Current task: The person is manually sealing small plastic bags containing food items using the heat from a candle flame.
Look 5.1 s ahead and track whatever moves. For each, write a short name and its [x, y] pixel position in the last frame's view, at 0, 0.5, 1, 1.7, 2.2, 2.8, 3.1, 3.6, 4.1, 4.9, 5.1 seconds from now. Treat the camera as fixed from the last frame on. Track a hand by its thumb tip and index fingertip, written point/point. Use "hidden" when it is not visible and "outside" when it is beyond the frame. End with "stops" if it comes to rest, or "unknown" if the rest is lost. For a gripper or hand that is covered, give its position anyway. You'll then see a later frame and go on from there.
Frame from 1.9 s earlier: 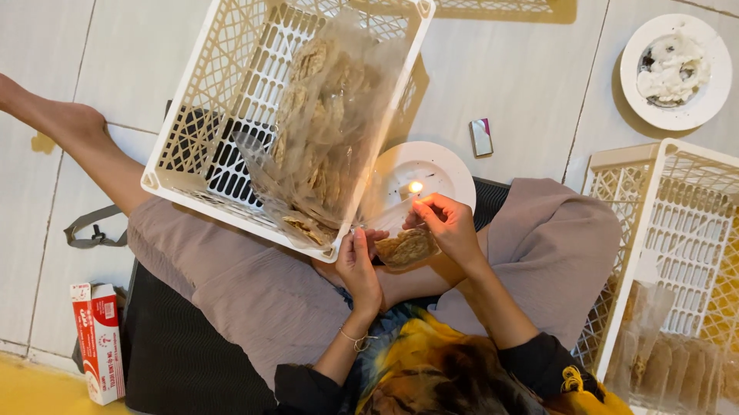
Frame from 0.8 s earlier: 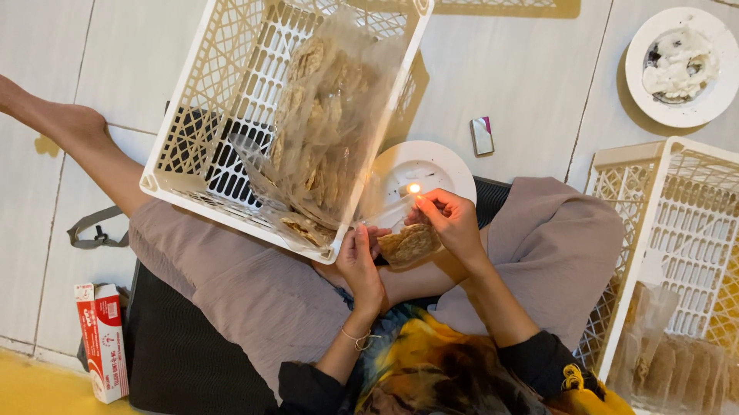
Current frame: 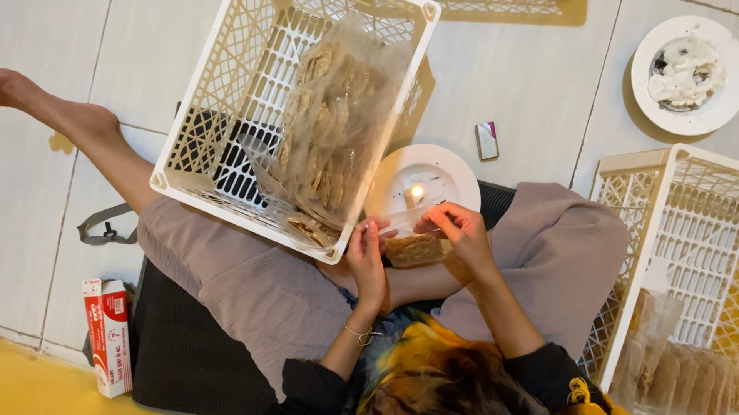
small clear plastic bag of brown crackers: [412, 243] [410, 245] [415, 250] [414, 247] [402, 241] [396, 239] [398, 239] [400, 238] [403, 244] [410, 250] [408, 248]
left hand: [370, 227]/[379, 221] [370, 234]/[381, 232] [376, 238]/[386, 238] [373, 234]/[383, 233] [359, 216]/[370, 217] [353, 211]/[364, 214] [354, 209]/[364, 214] [357, 210]/[368, 214] [363, 216]/[374, 219] [380, 237]/[388, 237] [379, 238]/[388, 239]
right hand: [435, 212]/[426, 220] [431, 216]/[423, 210] [430, 221]/[427, 219] [440, 217]/[430, 223] [431, 200]/[421, 212] [427, 194]/[415, 206] [427, 193]/[415, 205] [431, 193]/[419, 206] [438, 204]/[425, 216] [425, 238]/[423, 234] [421, 238]/[420, 235]

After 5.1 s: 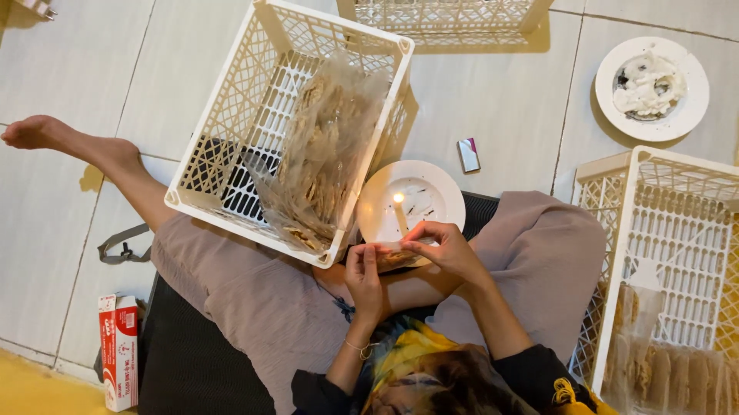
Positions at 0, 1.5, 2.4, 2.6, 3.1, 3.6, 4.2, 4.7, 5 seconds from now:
small clear plastic bag of brown crackers: [396, 257] [401, 249] [401, 228] [400, 228] [402, 225] [404, 226] [398, 229] stops
left hand: [369, 249]/[378, 250] [373, 231]/[376, 225] [360, 210]/[371, 213] [358, 209]/[370, 213] [361, 208]/[373, 211] [366, 206]/[378, 210] [373, 215]/[382, 219] [372, 216]/[378, 220] [363, 206]/[373, 210]
right hand: [406, 247]/[406, 244] [422, 216]/[412, 225] [419, 193]/[411, 202] [418, 193]/[410, 203] [421, 190]/[414, 200] [428, 190]/[419, 200] [416, 216]/[410, 215] [414, 223]/[410, 217] [416, 205]/[411, 213]

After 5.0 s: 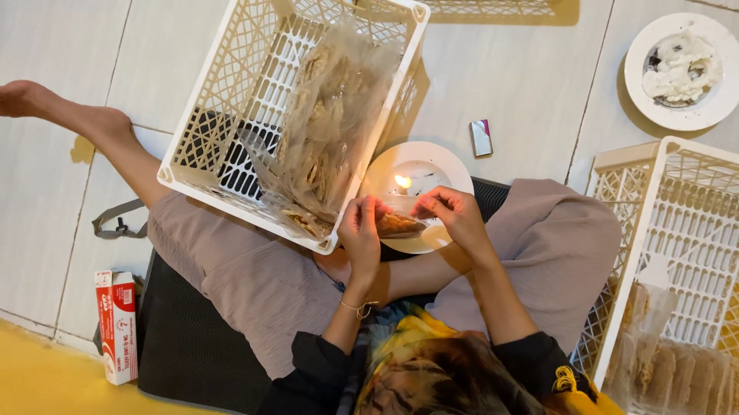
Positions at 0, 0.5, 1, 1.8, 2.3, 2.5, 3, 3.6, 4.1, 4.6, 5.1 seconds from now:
small clear plastic bag of brown crackers: [400, 221] [402, 219] [404, 217] [401, 228] [406, 238] [405, 238] [405, 238] [399, 227] [398, 215] [400, 216] [408, 215]
left hand: [367, 198]/[378, 202] [366, 189]/[378, 197] [371, 186]/[383, 194] [382, 203]/[390, 212] [393, 210]/[398, 215] [395, 212]/[399, 215] [391, 214]/[395, 215] [376, 198]/[381, 203] [370, 182]/[377, 188] [371, 180]/[378, 186] [381, 179]/[388, 187]
right hand: [425, 198]/[419, 206] [425, 187]/[418, 199] [430, 186]/[423, 196] [418, 215]/[418, 209] [412, 221]/[412, 214] [414, 218]/[412, 213] [413, 216]/[411, 213] [422, 209]/[419, 213] [425, 186]/[418, 194] [426, 183]/[419, 189] [436, 182]/[428, 190]

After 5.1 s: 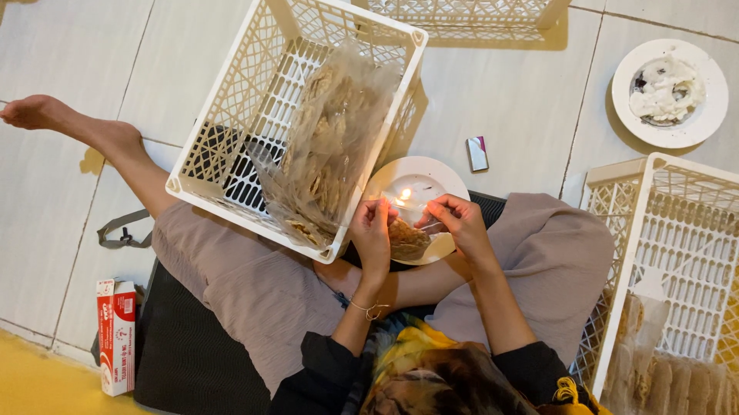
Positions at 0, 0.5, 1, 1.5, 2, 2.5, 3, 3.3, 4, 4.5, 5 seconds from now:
left hand: [381, 201]/[387, 208] [386, 210]/[388, 219] [391, 217]/[392, 221] [377, 202]/[382, 209] [379, 195]/[384, 202] [386, 197]/[391, 203] [390, 210]/[392, 216] [398, 220]/[398, 226] [394, 220]/[396, 224] [378, 203]/[383, 212] [379, 194]/[386, 202]
right hand: [433, 204]/[425, 212] [426, 214]/[418, 219] [409, 222]/[409, 224] [418, 214]/[414, 220] [422, 204]/[417, 213] [428, 206]/[423, 214] [421, 225]/[417, 222] [413, 226]/[413, 227] [411, 222]/[409, 219] [418, 213]/[415, 220] [419, 202]/[416, 211]

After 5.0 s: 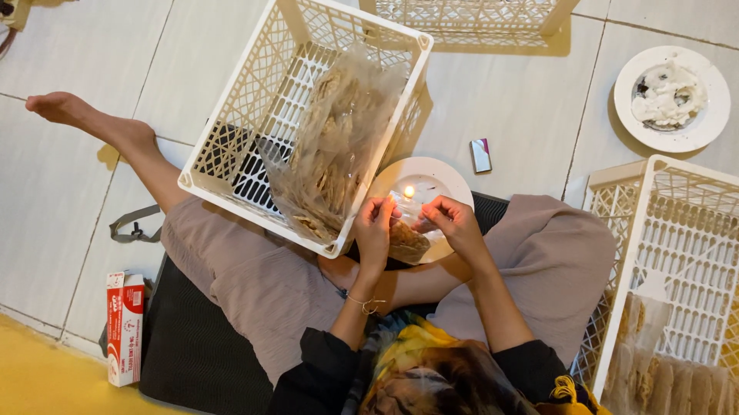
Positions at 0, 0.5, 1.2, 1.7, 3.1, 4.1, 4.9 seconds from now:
small clear plastic bag of brown crackers: [408, 237] [412, 236] [418, 241] [415, 241] [401, 271] [529, 301] outside
left hand: [387, 199]/[394, 207] [394, 196]/[400, 206] [403, 202]/[407, 208] [398, 201]/[402, 207] [389, 259]/[391, 258] [390, 252]/[398, 252] [353, 220]/[360, 219]
right hand: [427, 208]/[424, 217] [433, 205]/[429, 216] [440, 210]/[437, 221] [435, 212]/[431, 222] [396, 248]/[397, 245] [570, 313]/[562, 295] outside

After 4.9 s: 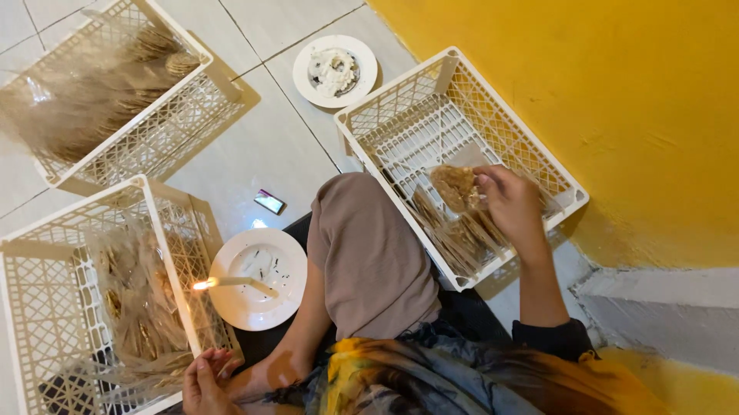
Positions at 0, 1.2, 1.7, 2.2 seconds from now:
small clear plastic bag of brown crackers: [455, 186] [440, 213] hidden hidden
left hand: [199, 360]/[208, 352] [222, 349]/[228, 341] [215, 369]/[224, 359] outside
right hand: [483, 178]/[477, 170] [433, 206]/[440, 182] [382, 188]/[374, 169] unknown

